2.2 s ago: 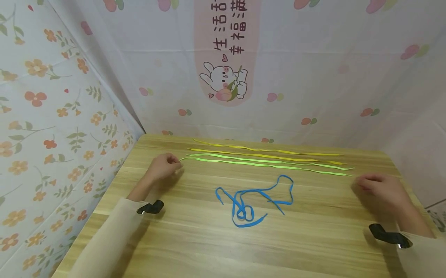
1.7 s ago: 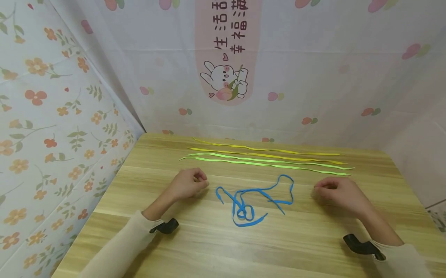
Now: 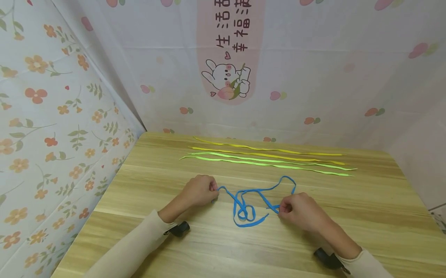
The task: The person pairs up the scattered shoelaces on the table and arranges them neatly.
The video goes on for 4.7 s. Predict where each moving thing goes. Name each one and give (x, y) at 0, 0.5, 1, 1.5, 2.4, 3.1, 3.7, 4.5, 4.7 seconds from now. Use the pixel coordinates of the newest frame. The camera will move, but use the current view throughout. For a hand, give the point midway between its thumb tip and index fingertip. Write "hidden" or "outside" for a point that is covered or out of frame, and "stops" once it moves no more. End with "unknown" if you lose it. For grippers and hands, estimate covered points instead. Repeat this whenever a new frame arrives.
blue shoelace: (244, 211) (244, 211) (249, 209) (261, 207) (269, 182) (271, 175) (273, 169) stops
left hand: (218, 194) (214, 194) (206, 190) (195, 184) (180, 173) (179, 164) (186, 157) (191, 157) (191, 156)
right hand: (284, 216) (295, 212) (312, 203) (338, 200) (376, 191) (386, 185) (380, 180) (373, 177) (370, 176)

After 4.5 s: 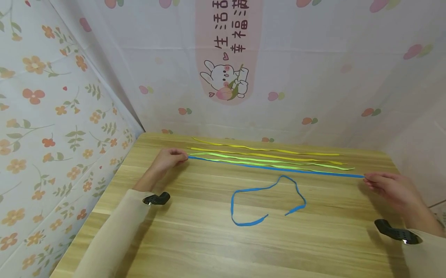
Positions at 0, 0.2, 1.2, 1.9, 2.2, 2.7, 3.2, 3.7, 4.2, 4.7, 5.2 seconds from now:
left hand: (189, 157) (189, 157) (190, 160) (188, 161) (185, 162) (184, 164) (195, 169) (222, 189) (249, 208) (258, 222) (253, 220)
right hand: (369, 176) (367, 176) (357, 179) (355, 180) (358, 181) (361, 184) (346, 187) (316, 196) (297, 208) (292, 214) (293, 216)

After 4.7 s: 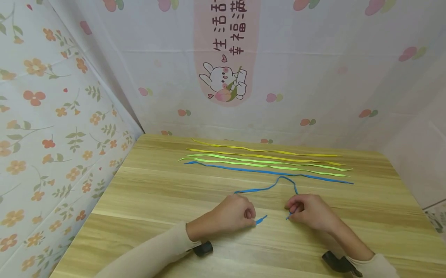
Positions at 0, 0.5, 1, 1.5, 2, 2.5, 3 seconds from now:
left hand: (257, 223) (252, 221) (251, 217) (242, 197) (225, 189) (208, 182) (200, 178)
right hand: (291, 215) (291, 217) (295, 213) (303, 203) (313, 197) (325, 193) (333, 192)

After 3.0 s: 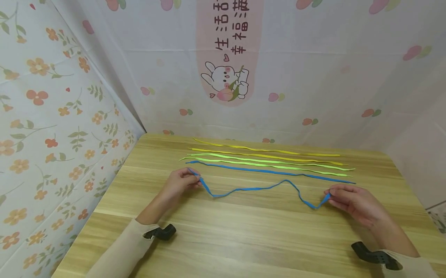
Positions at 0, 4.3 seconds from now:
blue shoelace: (263, 188) (270, 178)
left hand: (202, 178) (191, 165)
right hand: (335, 192) (356, 181)

